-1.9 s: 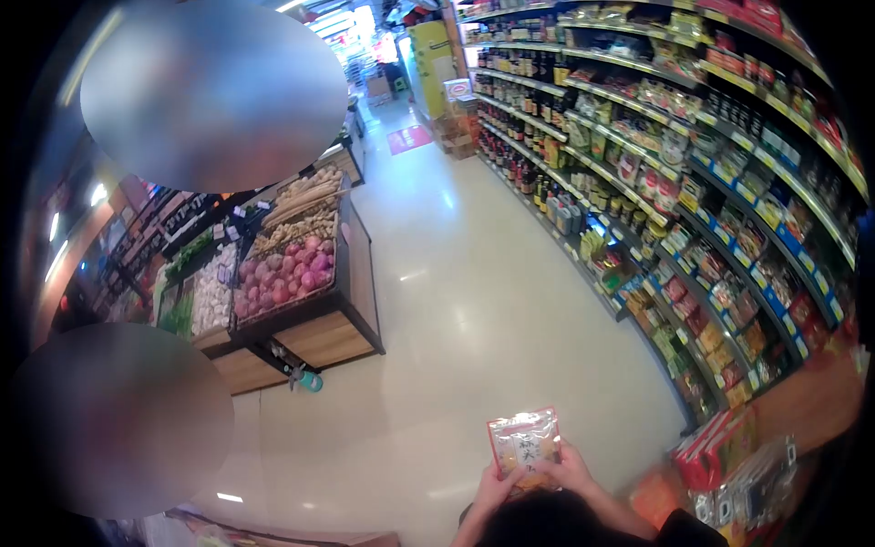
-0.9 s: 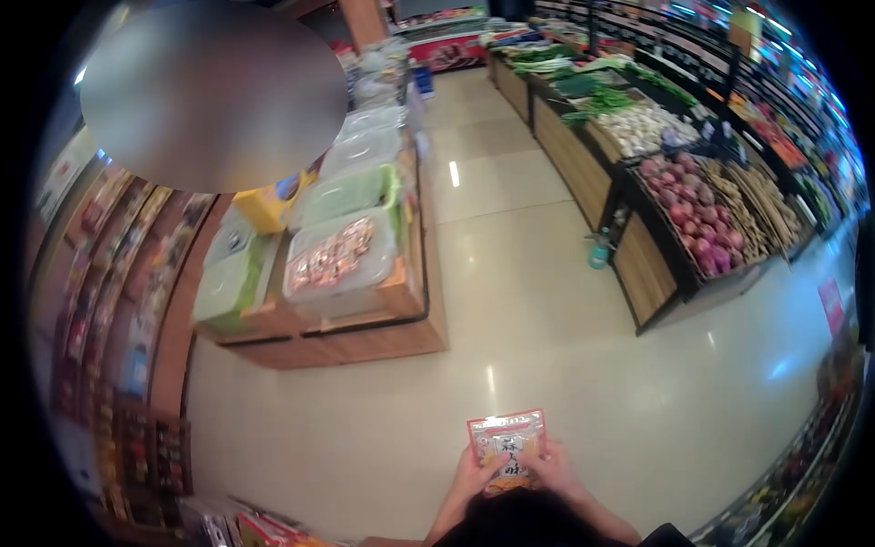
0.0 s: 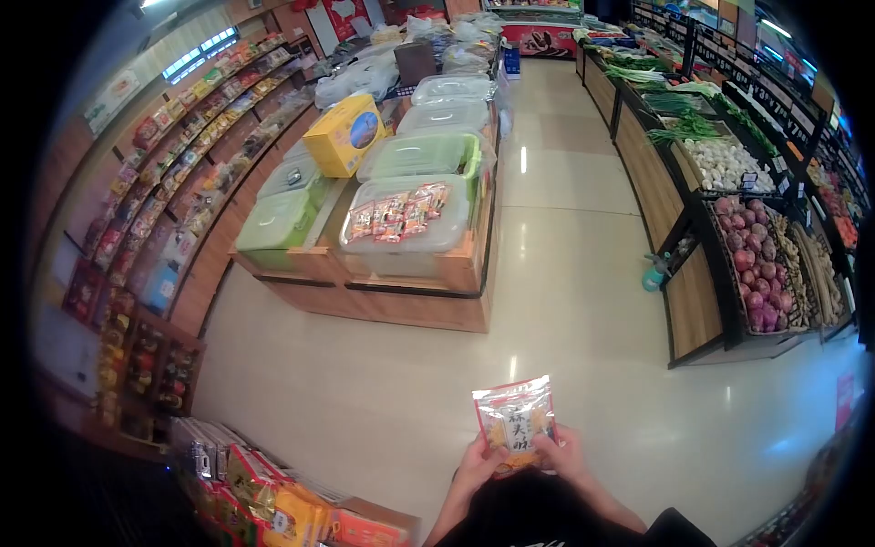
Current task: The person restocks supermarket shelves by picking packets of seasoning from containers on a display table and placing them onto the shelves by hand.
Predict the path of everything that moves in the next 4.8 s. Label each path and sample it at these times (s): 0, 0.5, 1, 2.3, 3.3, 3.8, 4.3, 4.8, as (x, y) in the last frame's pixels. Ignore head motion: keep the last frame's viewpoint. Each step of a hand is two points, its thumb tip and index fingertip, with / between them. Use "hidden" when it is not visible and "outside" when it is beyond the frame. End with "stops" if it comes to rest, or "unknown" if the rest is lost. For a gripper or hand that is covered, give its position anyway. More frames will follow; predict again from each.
red-edged clear packet of fried garlic: (517, 423) (530, 409) (629, 418) (746, 512) hidden hidden hidden hidden
left hand: (506, 447)/(505, 432) (520, 438)/(518, 417) (615, 446)/(614, 429) (744, 513)/(740, 510) unknown
right hand: (536, 437)/(530, 436) (530, 442)/(535, 425) (630, 452)/(635, 430) (744, 520)/(747, 519) unknown

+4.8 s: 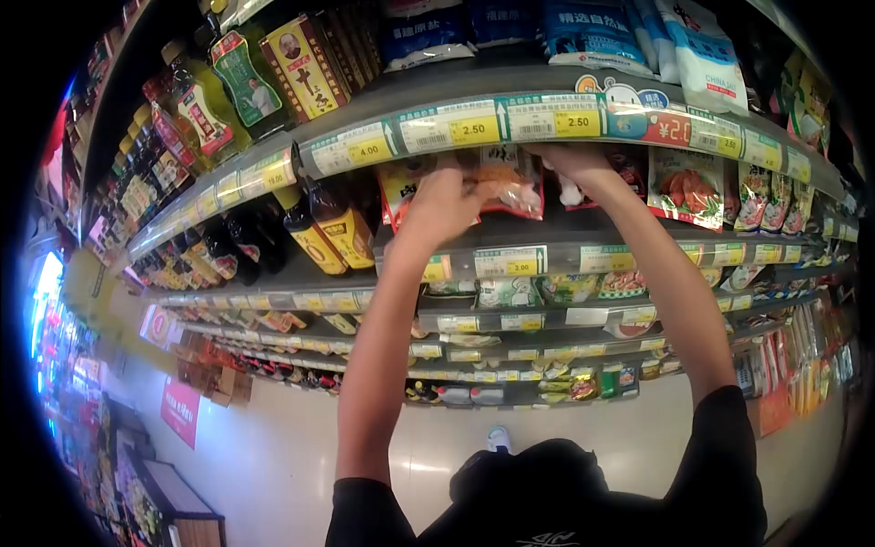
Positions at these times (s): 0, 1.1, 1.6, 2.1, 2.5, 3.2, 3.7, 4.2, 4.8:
red-edged clear packet of fried garlic: (503, 181) (505, 162) (521, 161) (521, 161) (521, 161) (521, 161) hidden hidden hidden
crumpled white tissue: hidden hidden hidden (589, 421) (597, 445) (625, 525) outside outside hidden
yellow and red spice packet: (406, 189) (437, 196) (432, 196) (432, 199) (432, 199) (432, 199) hidden hidden hidden
left hand: (493, 189)/(469, 155) (481, 203)/(464, 167) (457, 215)/(437, 173) (561, 415)/(565, 409) (579, 445)/(581, 438) (613, 533)/(616, 524) outside outside unknown
right hand: (523, 141)/(527, 131) (521, 120)/(524, 106) (548, 255)/(561, 230) (598, 422)/(595, 404) (596, 440)/(595, 434) (624, 521)/(612, 523) outside outside unknown

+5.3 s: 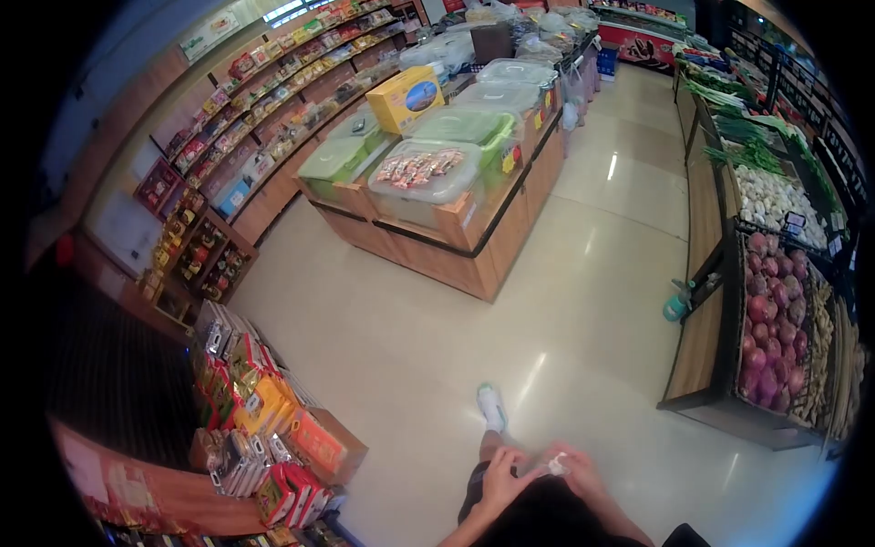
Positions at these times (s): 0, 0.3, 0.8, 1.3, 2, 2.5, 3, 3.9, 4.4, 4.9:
red-edged clear packet of fried garlic: hidden hidden (427, 170) (427, 170) (427, 170) (427, 170) (425, 163) (408, 141) (399, 126) (400, 137)
crumpled white tissue: (558, 465) hidden hidden hidden hidden hidden hidden hidden (388, 140) (395, 147)
left hand: (539, 467)/(523, 459) (508, 396)/(498, 389) (438, 314)/(434, 312) (436, 254)/(434, 253) (427, 199)/(426, 200) (419, 189)/(421, 194) (413, 189)/(418, 197) (391, 155)/(395, 151) (375, 133)/(388, 136) (382, 148)/(388, 146)
right hand: (561, 456)/(552, 447) (560, 437)/(551, 430) (492, 354)/(494, 344) (497, 278)/(488, 272) (455, 191)/(456, 196) (430, 183)/(434, 187) (424, 171)/(426, 178) (396, 151)/(401, 152) (384, 138)/(392, 137) (389, 147)/(401, 144)

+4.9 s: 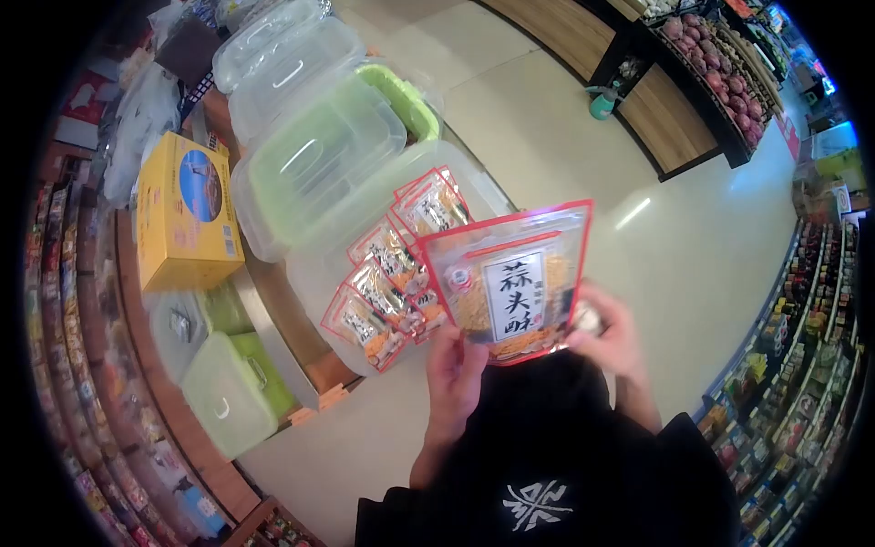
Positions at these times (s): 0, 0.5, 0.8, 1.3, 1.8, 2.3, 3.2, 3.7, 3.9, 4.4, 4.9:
red-edged clear packet of fried garlic: (513, 287) (602, 325) (644, 360) (634, 372) (612, 370) (610, 378) (675, 428) (705, 397) (729, 380) (749, 377) (772, 396)
left hand: (478, 347)/(476, 327) (548, 365)/(553, 335) (605, 394)/(609, 369) (606, 403)/(602, 397) (592, 386)/(589, 368) (589, 397)/(591, 379) (665, 426)/(668, 413) (696, 400)/(699, 387) (719, 383)/(716, 376) (747, 374)/(744, 371) (771, 393)/(769, 390)
right hand: (564, 335)/(561, 296) (640, 340)/(635, 330) (673, 368)/(671, 364) (628, 395)/(624, 383) (618, 392)/(615, 380) (617, 391)/(613, 380) (676, 439)/(675, 430) (701, 413)/(700, 405) (730, 394)/(730, 387) (749, 385)/(747, 381) (771, 401)/(769, 399)

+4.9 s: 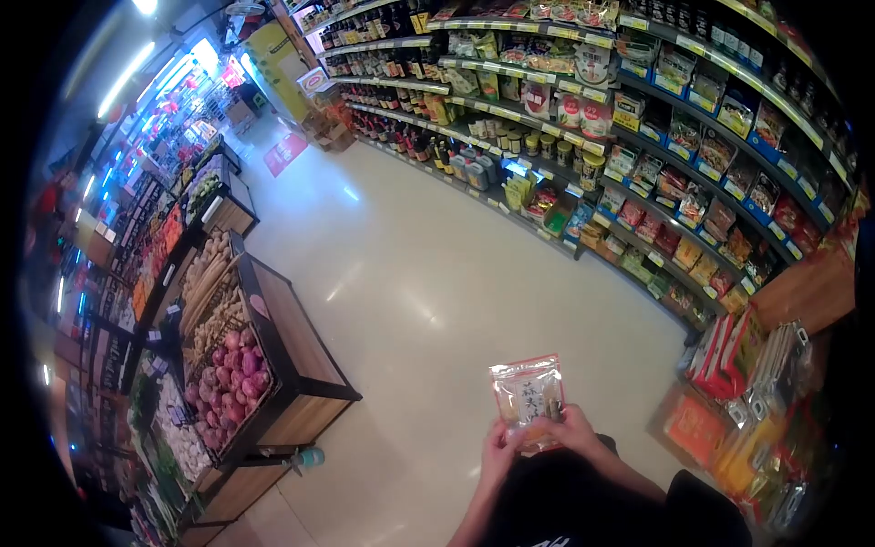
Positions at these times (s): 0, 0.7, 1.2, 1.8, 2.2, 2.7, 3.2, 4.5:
red-edged clear packet of fried garlic: (530, 401) (532, 305) (451, 225) (434, 199) (416, 168) (419, 163) (450, 142) (457, 4)
left hand: (522, 432)/(521, 421) (523, 326)/(522, 316) (438, 240)/(442, 232) (421, 210)/(425, 208) (407, 176)/(409, 175) (409, 167)/(412, 168) (439, 144)/(443, 146) (449, 16)/(447, 11)
right hand: (537, 422)/(535, 414) (542, 325)/(539, 322) (456, 240)/(457, 241) (434, 205)/(436, 208) (420, 170)/(421, 173) (423, 164)/(426, 170) (456, 140)/(455, 145) (462, 3)/(468, 5)

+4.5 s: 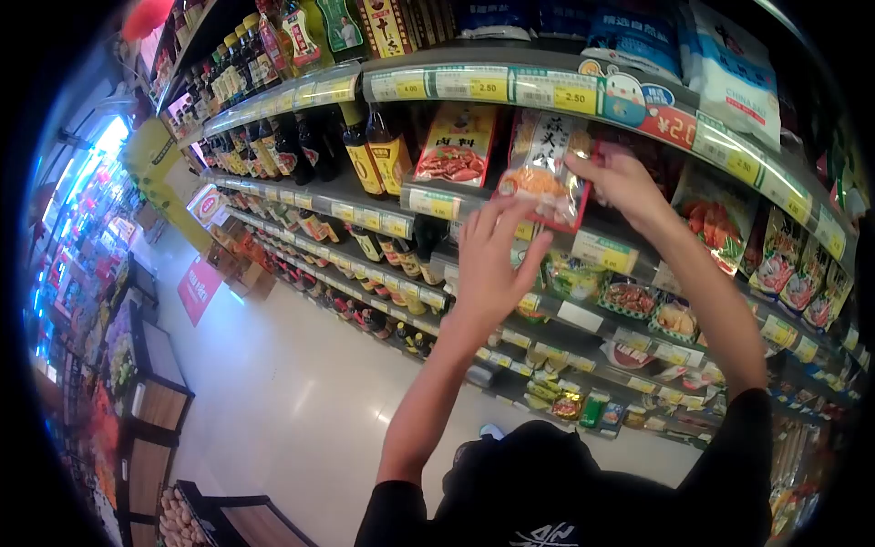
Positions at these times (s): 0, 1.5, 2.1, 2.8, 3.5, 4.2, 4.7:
red-edged clear packet of fried garlic: (547, 164) (553, 142) (553, 142) hidden hidden hidden hidden
crumpled white tissue: hidden (576, 464) outside outside hidden hidden hidden
left hand: (542, 236)/(531, 207) (541, 488)/(532, 488) outside outside unknown
right hand: (567, 162)/(568, 161) (576, 466)/(570, 451) outside outside unknown

